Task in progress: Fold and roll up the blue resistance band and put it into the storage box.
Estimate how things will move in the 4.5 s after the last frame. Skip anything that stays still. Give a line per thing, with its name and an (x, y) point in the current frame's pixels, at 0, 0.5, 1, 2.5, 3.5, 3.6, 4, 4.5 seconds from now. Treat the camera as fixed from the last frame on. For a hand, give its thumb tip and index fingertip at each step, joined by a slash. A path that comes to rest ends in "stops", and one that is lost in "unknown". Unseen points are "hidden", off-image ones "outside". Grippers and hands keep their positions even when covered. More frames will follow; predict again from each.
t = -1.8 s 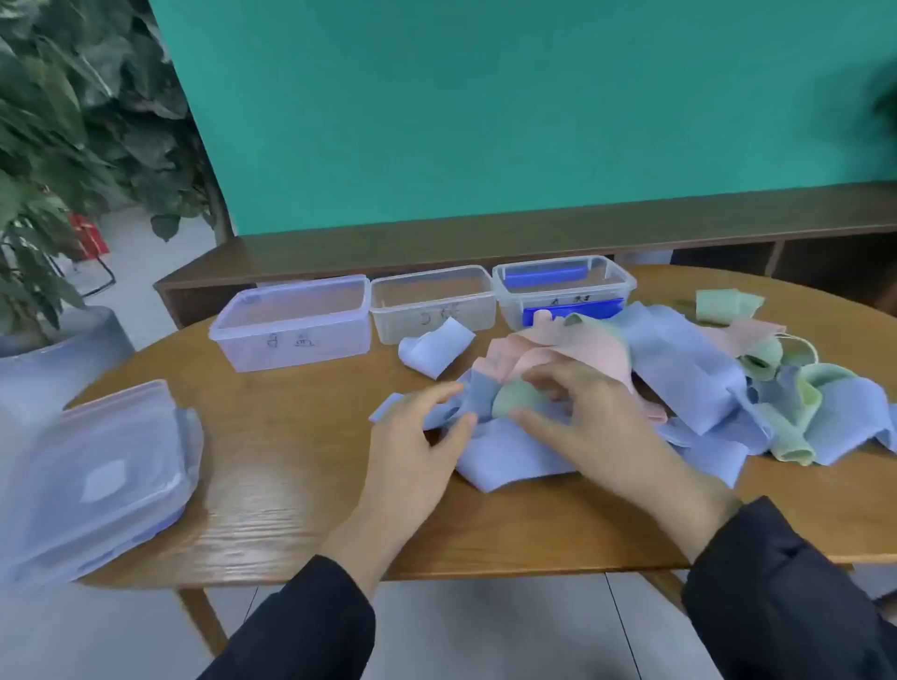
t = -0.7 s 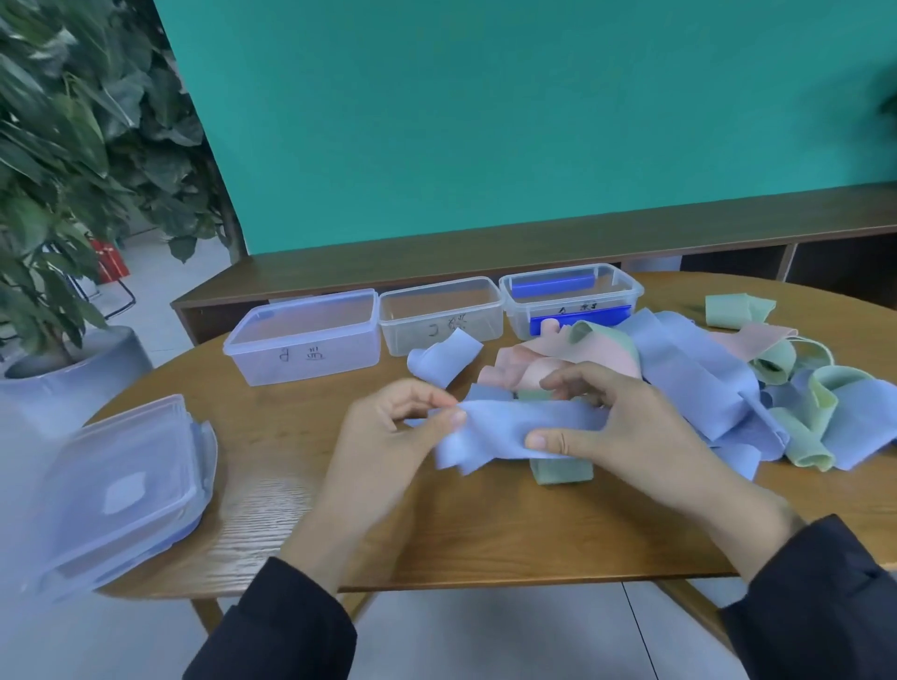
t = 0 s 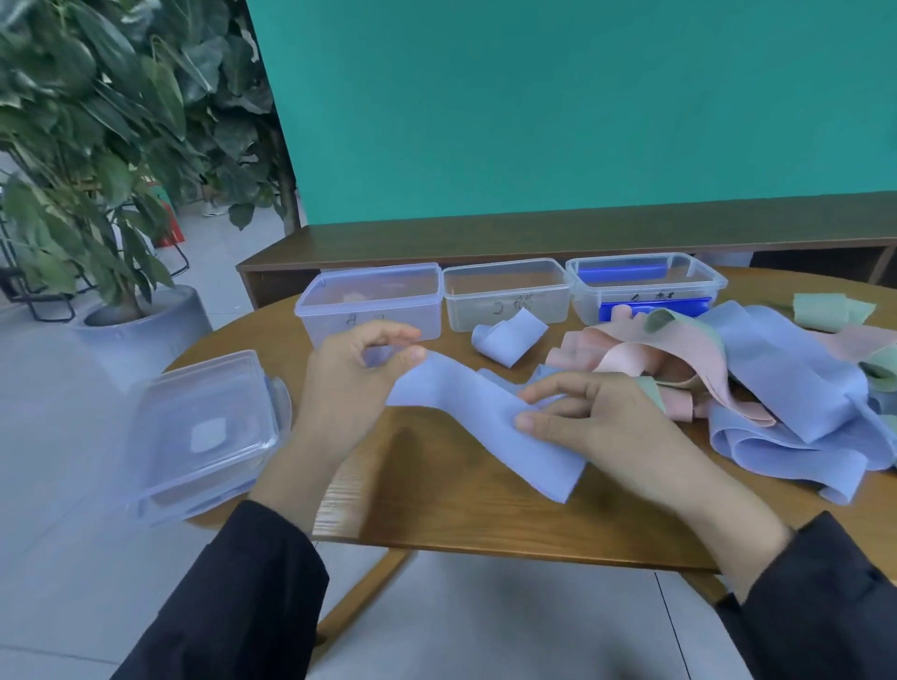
blue resistance band: (484, 414) (480, 423) (468, 377) (451, 482) (416, 427) (426, 443) (420, 451) (420, 455)
left hand: (421, 349)/(421, 335) (508, 458)/(491, 408) (466, 378)/(473, 361) (402, 347)/(403, 352) (405, 429)/(408, 416) (411, 447)/(418, 434) (421, 522)/(429, 513) (428, 553)/(424, 538)
right hand: (520, 416)/(517, 406) (504, 392)/(492, 391) (510, 374)/(483, 349) (424, 347)/(421, 354) (438, 436)/(433, 437) (460, 442)/(452, 455) (458, 523)/(460, 518) (461, 562)/(459, 548)

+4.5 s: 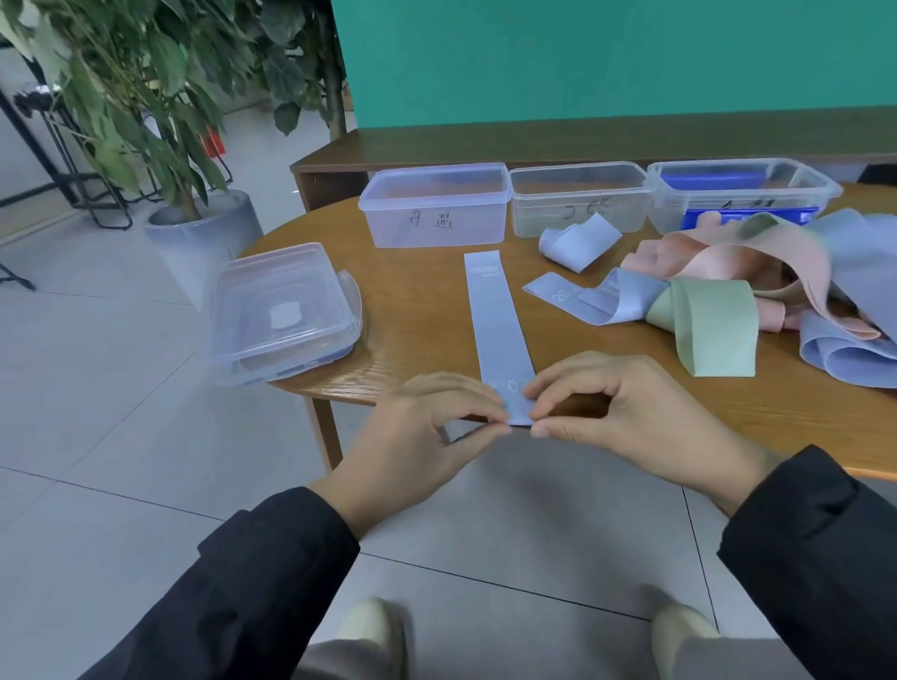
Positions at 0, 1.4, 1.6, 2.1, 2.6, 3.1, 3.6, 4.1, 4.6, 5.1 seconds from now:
blue resistance band: (499, 336) (496, 326) (497, 325) (498, 322) (496, 321) (498, 316) (497, 313) stops
left hand: (503, 423)/(500, 411) (502, 397)/(507, 395) (504, 399)/(505, 401) (500, 385)/(493, 390) (500, 382)/(506, 384) (496, 370)/(501, 371) (500, 370)/(501, 366) (500, 370)/(500, 366) (495, 356)/(498, 355) (492, 361)/(496, 356)
right hand: (535, 434)/(536, 421) (527, 397)/(528, 391) (529, 400)/(520, 399) (521, 386)/(530, 391) (524, 385)/(524, 390) (521, 373)/(518, 379) (521, 363)/(521, 371) (521, 360)/(510, 367) (517, 359)/(512, 358) (521, 353)/(506, 355)

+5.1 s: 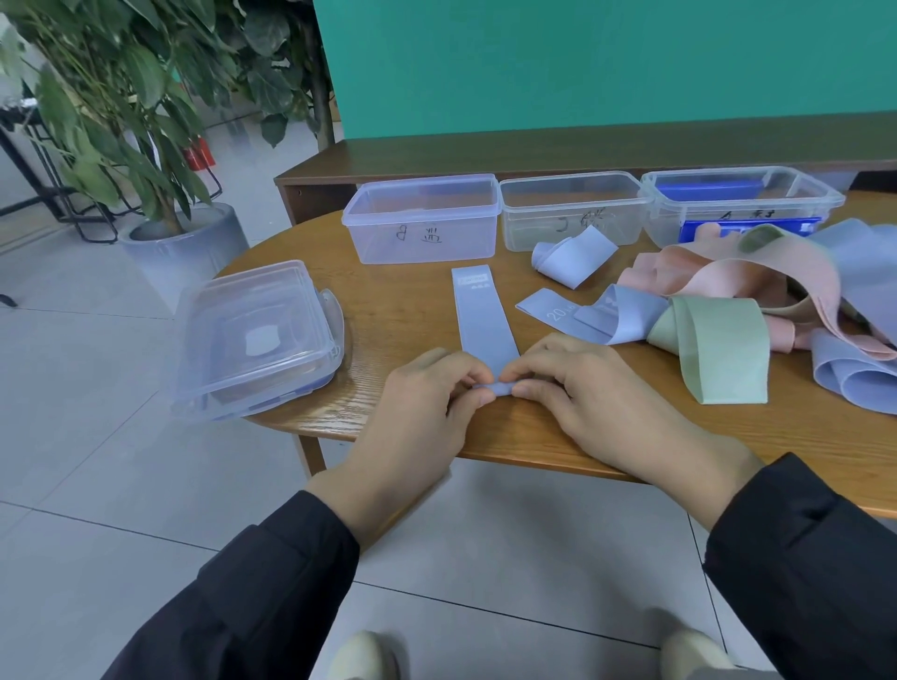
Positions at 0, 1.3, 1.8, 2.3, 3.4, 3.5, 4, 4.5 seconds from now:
blue resistance band: (484, 332) (483, 343) (483, 341) (482, 338) (480, 342) (481, 343) (489, 358) (487, 356)
left hand: (483, 390)/(488, 385) (484, 402)/(482, 379) (485, 403)/(486, 385) (486, 389)/(487, 366) (484, 391)/(476, 362) (482, 390)/(480, 361) (471, 398)/(483, 389) (484, 404)/(486, 387)
right hand: (515, 381)/(498, 383) (515, 393)/(499, 392) (515, 381)/(501, 364) (515, 377)/(504, 369) (514, 381)/(503, 368) (515, 376)/(502, 366) (521, 390)/(507, 388) (516, 375)/(488, 383)

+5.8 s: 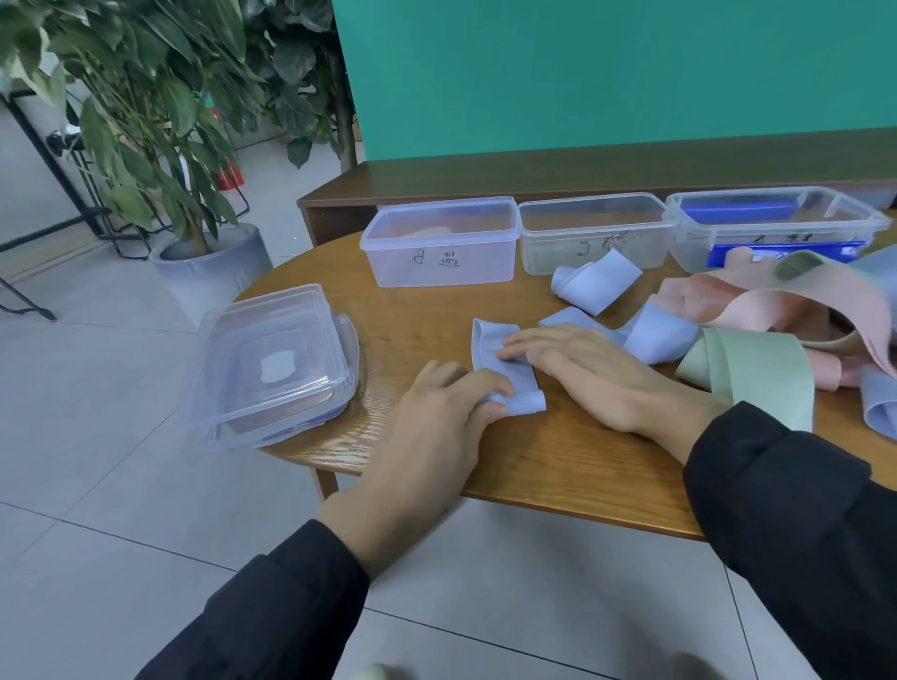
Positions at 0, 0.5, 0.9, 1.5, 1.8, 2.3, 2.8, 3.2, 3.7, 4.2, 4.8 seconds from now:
blue resistance band: (507, 374) (510, 367) (504, 362) (509, 358) (506, 352) (504, 346) (503, 334) (499, 328) (496, 312) (490, 301) (467, 275)
left hand: (499, 399)/(507, 388) (505, 382)/(503, 372) (509, 375)/(504, 371) (490, 361)/(495, 353) (501, 364)/(495, 336) (484, 342)/(497, 317) (495, 340)/(495, 322) (491, 333)/(493, 303) (494, 323)/(494, 305) (479, 310)/(484, 292) (457, 299)/(455, 272)
right hand: (541, 344)/(496, 354) (541, 339)/(494, 353) (517, 343)/(495, 355) (504, 408)/(494, 347) (498, 407)/(497, 342) (492, 382)/(495, 335) (497, 365)/(493, 311) (510, 340)/(498, 313) (509, 322)/(500, 297) (512, 308)/(503, 290) (486, 290)/(489, 263)

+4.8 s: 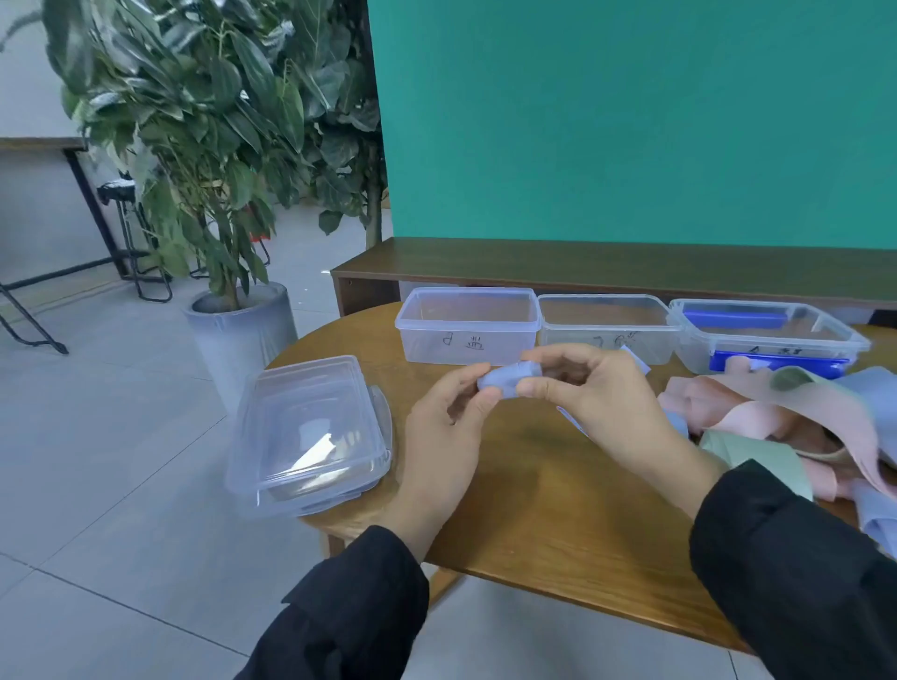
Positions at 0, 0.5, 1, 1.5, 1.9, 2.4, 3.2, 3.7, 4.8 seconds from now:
blue resistance band: (509, 377) (453, 307) (444, 292) (430, 309) stops
blue resistance band: (670, 423) (670, 423) (670, 423) (670, 423) (670, 423) (670, 423) (670, 423) (670, 423) (634, 432)
left hand: (491, 389)/(491, 366) (441, 368)/(424, 345) (442, 343)/(430, 328) (430, 344)/(418, 334) (425, 346)/(414, 337) (435, 345)/(423, 339) (436, 346)/(424, 337) (454, 345)/(448, 337) (662, 462)/(654, 422)
right hand: (520, 385)/(523, 361) (452, 310)/(457, 298) (443, 284)/(449, 286) (426, 309)/(435, 301) (426, 314)/(427, 303) (422, 306)/(427, 296) (446, 299)/(439, 291) (467, 289)/(469, 283) (693, 447)/(689, 435)

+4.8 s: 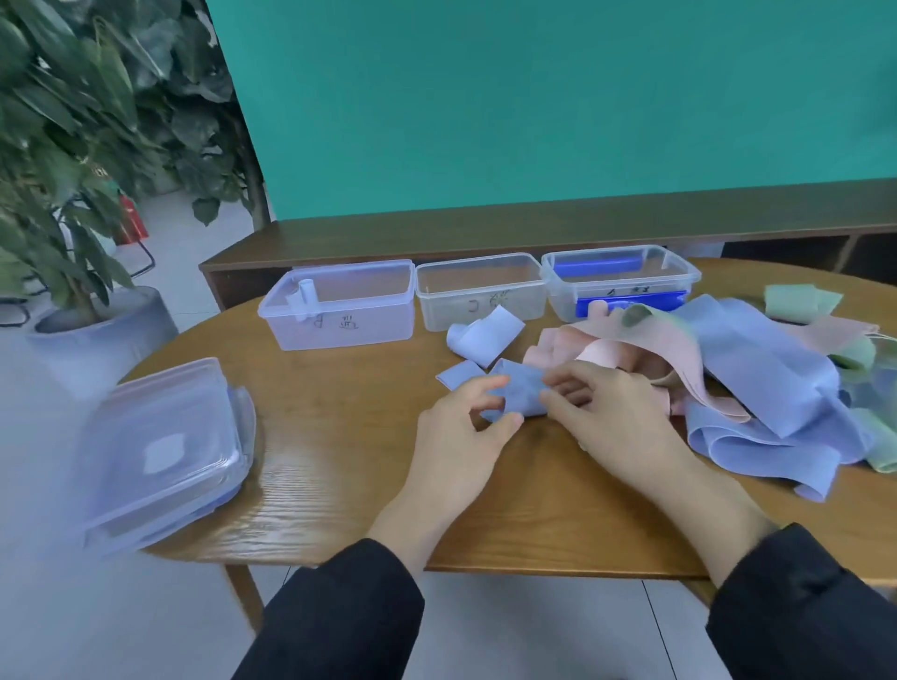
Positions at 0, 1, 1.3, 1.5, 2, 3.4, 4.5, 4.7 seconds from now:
blue resistance band: (507, 388) (437, 418) (437, 436) (432, 414) (463, 433) (441, 452) (443, 479) (444, 480)
left hand: (521, 414)/(512, 376) (432, 394)/(434, 356) (442, 433)/(437, 381) (427, 413)/(415, 374) (456, 448)/(460, 414) (384, 139)/(401, 132) (394, 343)/(390, 332) (383, 372)/(373, 354)
right hand: (549, 393)/(547, 383) (466, 432)/(473, 379) (450, 422)/(464, 388) (434, 458)/(449, 414) (479, 425)/(495, 399) (476, 136)/(473, 152) (430, 346)/(432, 348) (427, 346)/(429, 348)

